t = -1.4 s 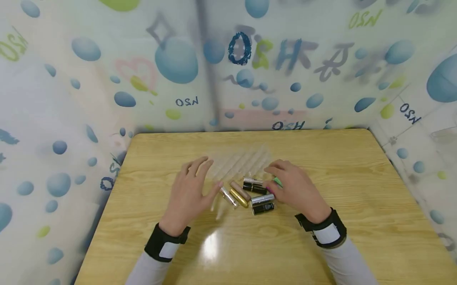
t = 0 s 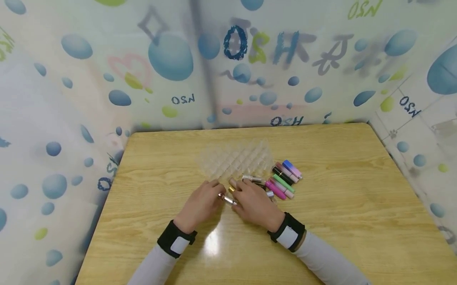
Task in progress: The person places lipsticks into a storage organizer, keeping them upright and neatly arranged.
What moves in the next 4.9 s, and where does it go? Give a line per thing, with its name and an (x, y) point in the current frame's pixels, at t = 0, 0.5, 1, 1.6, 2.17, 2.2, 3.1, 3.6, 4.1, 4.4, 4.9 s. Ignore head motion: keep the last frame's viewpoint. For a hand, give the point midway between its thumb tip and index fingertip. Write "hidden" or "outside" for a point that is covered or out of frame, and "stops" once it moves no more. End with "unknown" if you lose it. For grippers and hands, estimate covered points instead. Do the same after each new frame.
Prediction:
shiny silver lipstick with red end: (228, 199) (227, 203) (229, 202) (230, 196) (235, 195) (235, 195) (239, 192) (244, 179) (256, 153) (259, 149) (261, 143)
left hand: (218, 198) (219, 201) (221, 202) (225, 198) (232, 196) (232, 196) (236, 194) (233, 193) (231, 189) (232, 191) (230, 194)
right hand: (230, 204) (230, 208) (230, 199) (234, 198) (234, 193) (234, 193) (235, 189) (241, 176) (252, 149) (256, 143) (259, 137)

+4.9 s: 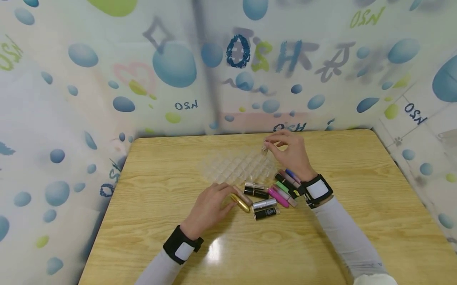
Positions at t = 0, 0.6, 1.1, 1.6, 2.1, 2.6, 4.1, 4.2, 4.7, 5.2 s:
shiny silver lipstick with red end: (265, 149) (266, 151) (265, 154) stops
gold bullet-shaped lipstick: (241, 203) (241, 203) (241, 203) (241, 203) (241, 203) (241, 203) (236, 215) (236, 215) (235, 212) (238, 211)
left hand: (233, 200) (232, 200) (232, 201) (232, 202) (231, 202) (232, 202) (232, 206) (232, 206) (231, 206) (231, 210)
right hand: (262, 143) (262, 146) (260, 151) (260, 153) (258, 158) (240, 196) (238, 214) stops

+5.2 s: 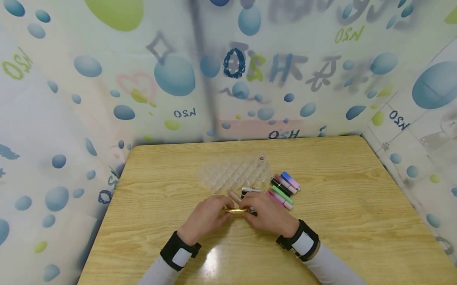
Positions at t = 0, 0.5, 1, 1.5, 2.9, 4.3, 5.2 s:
gold bullet-shaped lipstick: (236, 211) (239, 208) (241, 205) (241, 203) (254, 182) (264, 165) (264, 165)
right hand: (237, 214) (239, 209) (237, 205) (237, 204) (250, 181) (261, 162) (261, 162)

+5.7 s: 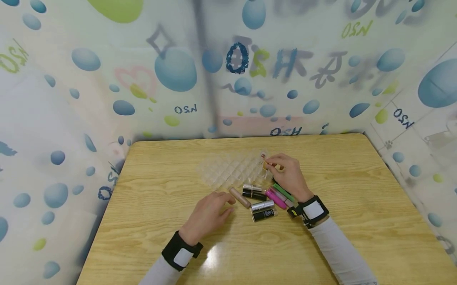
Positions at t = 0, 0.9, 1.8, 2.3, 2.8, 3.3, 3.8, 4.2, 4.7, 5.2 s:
right hand: (262, 164) (260, 165) (260, 164) (252, 177) (239, 203) (238, 206) unknown

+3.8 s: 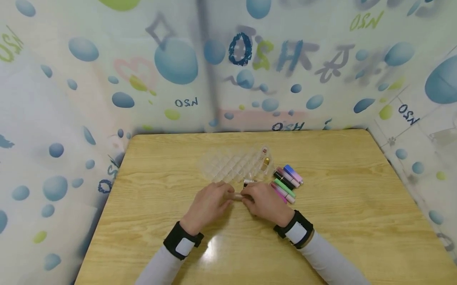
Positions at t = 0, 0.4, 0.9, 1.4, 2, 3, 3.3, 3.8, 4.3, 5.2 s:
rose-beige lipstick: (236, 197) (237, 195) (237, 195) (238, 193) (241, 192) (245, 179) (249, 165) (254, 151) (258, 146) (258, 145)
left hand: (228, 198) (227, 196) (227, 197) (228, 197) (234, 198) (234, 194) (231, 191) (217, 175) stops

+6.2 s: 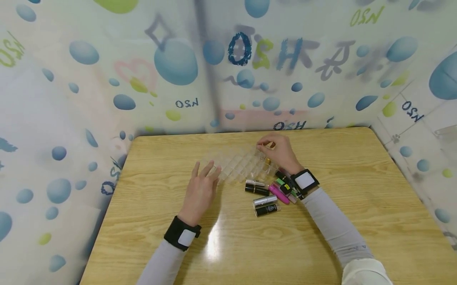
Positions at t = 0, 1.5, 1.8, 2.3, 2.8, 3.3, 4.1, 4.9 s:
black lipstick with white emblem: (266, 210) (266, 210) (266, 210) (266, 208) (266, 209) (265, 211) (257, 212) (254, 211)
left hand: (215, 174) (226, 183) (232, 191) (235, 197) (237, 203) (237, 208) (242, 211) (243, 214)
right hand: (254, 145) (265, 188) (271, 202) (271, 210) (272, 212) (271, 214) (264, 215) (261, 214)

